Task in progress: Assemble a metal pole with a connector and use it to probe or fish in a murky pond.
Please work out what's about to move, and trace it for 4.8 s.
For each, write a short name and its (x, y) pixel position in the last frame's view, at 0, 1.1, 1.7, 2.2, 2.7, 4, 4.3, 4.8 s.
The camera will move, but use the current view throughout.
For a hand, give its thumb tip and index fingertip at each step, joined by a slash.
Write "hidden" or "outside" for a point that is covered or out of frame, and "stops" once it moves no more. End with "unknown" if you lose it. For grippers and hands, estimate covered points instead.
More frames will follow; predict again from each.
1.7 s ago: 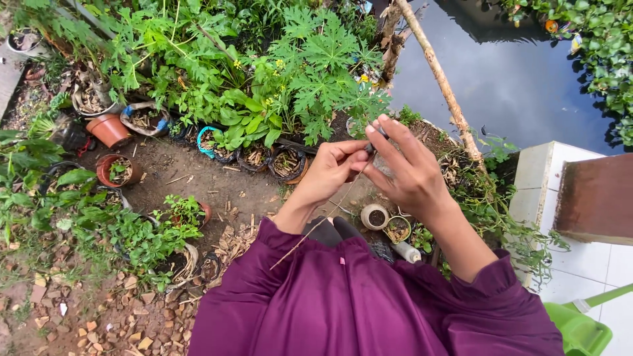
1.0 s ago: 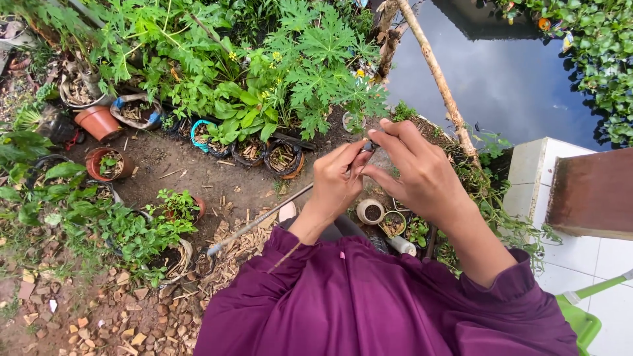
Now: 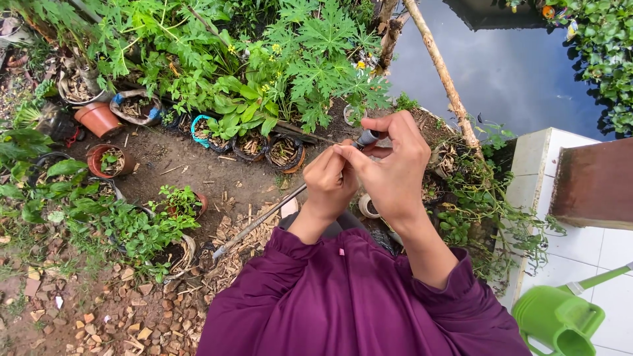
long metal pole with gray ends: (300, 191) (332, 184) (303, 198) (344, 130) (356, 131) (298, 184) (297, 181) (271, 196)
thin wire: (312, 136) hidden hidden (378, 165) (357, 206) (303, 140) (361, 110) (326, 88)
left hand: (347, 151)/(349, 143) (358, 172)/(356, 178) (362, 175)/(366, 157) (345, 137)/(348, 139) (355, 133)/(351, 133) (357, 163)/(358, 151) (360, 159)/(356, 155) (352, 169)/(344, 167)
right hand: (342, 143)/(365, 127) (372, 167)/(372, 164) (376, 173)/(371, 158) (399, 147)/(376, 132) (379, 177)/(370, 158) (344, 158)/(383, 150) (354, 137)/(381, 152) (365, 156)/(339, 136)

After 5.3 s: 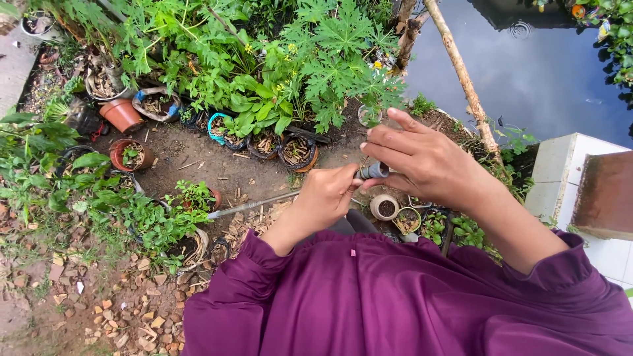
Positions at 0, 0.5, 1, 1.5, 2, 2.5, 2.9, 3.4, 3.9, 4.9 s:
long metal pole with gray ends: (291, 195) (292, 186) (299, 206) (337, 139) (355, 134) (369, 155) (364, 156) (369, 158) (368, 162) (362, 155)
thin wire: hidden hidden hidden hidden hidden (447, 110) (440, 111) (402, 131) hidden hidden
left hand: (355, 186)/(352, 180) (348, 169)/(346, 164) (340, 144)/(336, 161) (344, 145)/(337, 164) (361, 139)/(354, 157) (372, 160)/(366, 170) (367, 162)/(374, 135) (369, 164)/(386, 154) (367, 166)/(386, 162) (364, 158)/(376, 149)
right hand: (372, 186)/(365, 149) (369, 163)/(379, 166) (417, 150)/(370, 131) (384, 165)/(375, 145) (404, 125)/(411, 114) (415, 120)/(404, 110) (420, 110)/(423, 79) (422, 117)/(407, 105) (419, 127)/(400, 107) (393, 136)/(387, 109)

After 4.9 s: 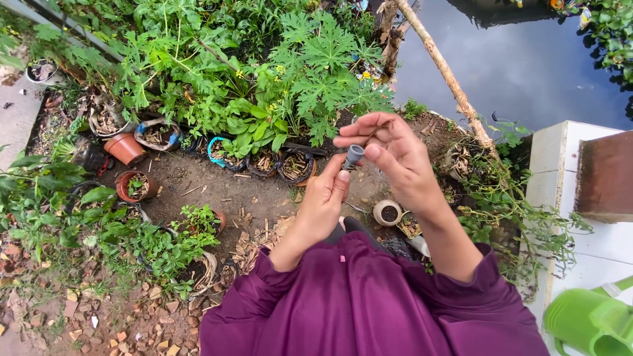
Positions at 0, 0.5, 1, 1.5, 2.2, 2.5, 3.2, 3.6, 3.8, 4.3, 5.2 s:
long metal pole with gray ends: (347, 166) (355, 170) (319, 201) (321, 206) (316, 180) (337, 158) (375, 74) (308, 90) (299, 88) (205, 110) (248, 102)
thin wire: hidden hidden (380, 126) (378, 145) (371, 89) (422, 31) hidden hidden hidden hidden hidden
left hand: (349, 169)/(360, 159) (357, 176)/(363, 153) (342, 148)/(367, 154) (347, 156)/(368, 165) (332, 118)/(359, 126) (365, 85)/(398, 71) (282, 212)/(256, 190) (319, 199)/(314, 200) (341, 199)/(337, 193) (202, 146)/(215, 141) (167, 25)/(180, 29)
right hand: (370, 145)/(362, 121) (384, 127)/(371, 130) (396, 131)/(408, 87) (395, 139)/(378, 121) (341, 159)/(341, 126) (309, 212)/(315, 218) (371, 65)/(364, 84) (312, 159)/(320, 141) (308, 186)/(311, 184) (305, 193)/(315, 191) (414, 258)/(419, 265)

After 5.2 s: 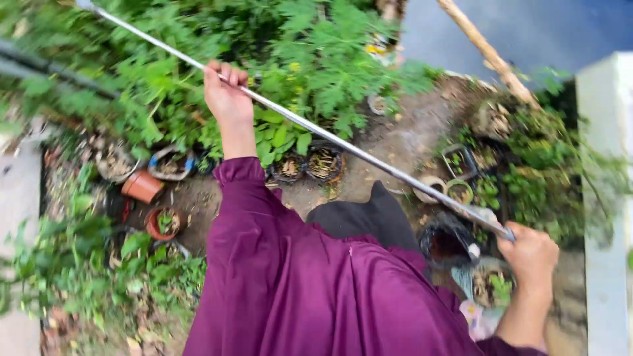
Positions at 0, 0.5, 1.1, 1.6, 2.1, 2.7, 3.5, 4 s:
long metal pole with gray ends: (297, 119) (427, 106) (473, 100) outside outside outside outside outside
left hand: (202, 64)/(215, 64) (366, 19)/(379, 28) outside outside outside/(539, 13) (544, 50)/(538, 48) outside outside
right hand: (500, 231)/(507, 237) (559, 284)/(561, 302) outside (552, 219)/(545, 230) (515, 173)/(513, 192) (529, 68)/(527, 68) (590, 11)/(582, 31) (580, 7)/(566, 27)

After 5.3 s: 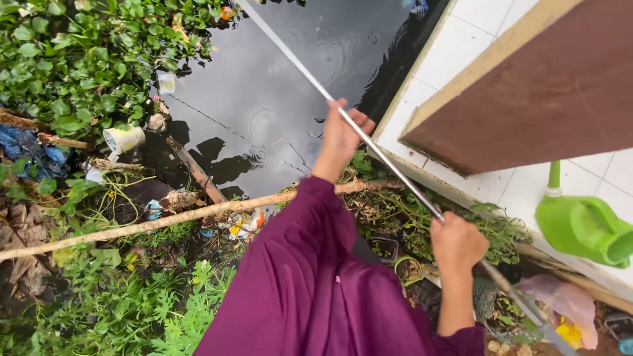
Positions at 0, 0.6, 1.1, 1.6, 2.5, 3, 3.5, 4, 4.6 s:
long metal pole with gray ends: (364, 136) (357, 157) (335, 137) (316, 112) (326, 104) (323, 121) (349, 123) (363, 166) (354, 134)
left hand: (330, 102)/(346, 103) (291, 83)/(299, 93) (309, 101)/(320, 114) (317, 106)/(326, 109) (322, 95)/(334, 97) (264, 68)/(281, 65) (342, 118)/(357, 121) (254, 74)/(259, 82) (290, 69)/(301, 75)
right hand: (435, 216)/(443, 226) (414, 228)/(432, 243) (377, 208)/(392, 220) (374, 201)/(388, 212) (373, 183)/(387, 194) (399, 213)/(416, 230) (399, 179)/(420, 191) (448, 237)/(467, 254) (404, 197)/(425, 214)

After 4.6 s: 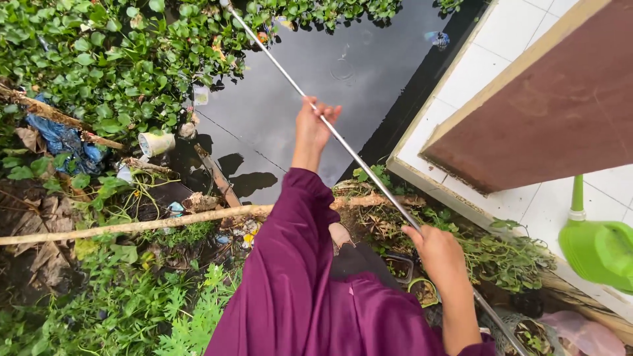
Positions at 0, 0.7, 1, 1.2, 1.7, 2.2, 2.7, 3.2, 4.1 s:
long metal pole with gray ends: (361, 163) (383, 186) (372, 191) (390, 184) (385, 156) (351, 122) (335, 108) (316, 91) (338, 122)
left hand: (305, 97)/(315, 103) (297, 117)/(308, 123) (282, 114)/(288, 117) (300, 112)/(310, 119) (351, 129)/(376, 128) (357, 141)/(368, 144) (347, 119)/(358, 117) (328, 93)/(339, 101) (356, 146)/(355, 139)
right hand: (405, 230)/(425, 249) (413, 225)/(436, 234) (409, 230)/(428, 243) (395, 204)/(411, 209) (383, 160)/(387, 166) (354, 146)/(366, 123) (374, 193)/(368, 200) (376, 224)/(372, 224) (368, 223)/(371, 207)

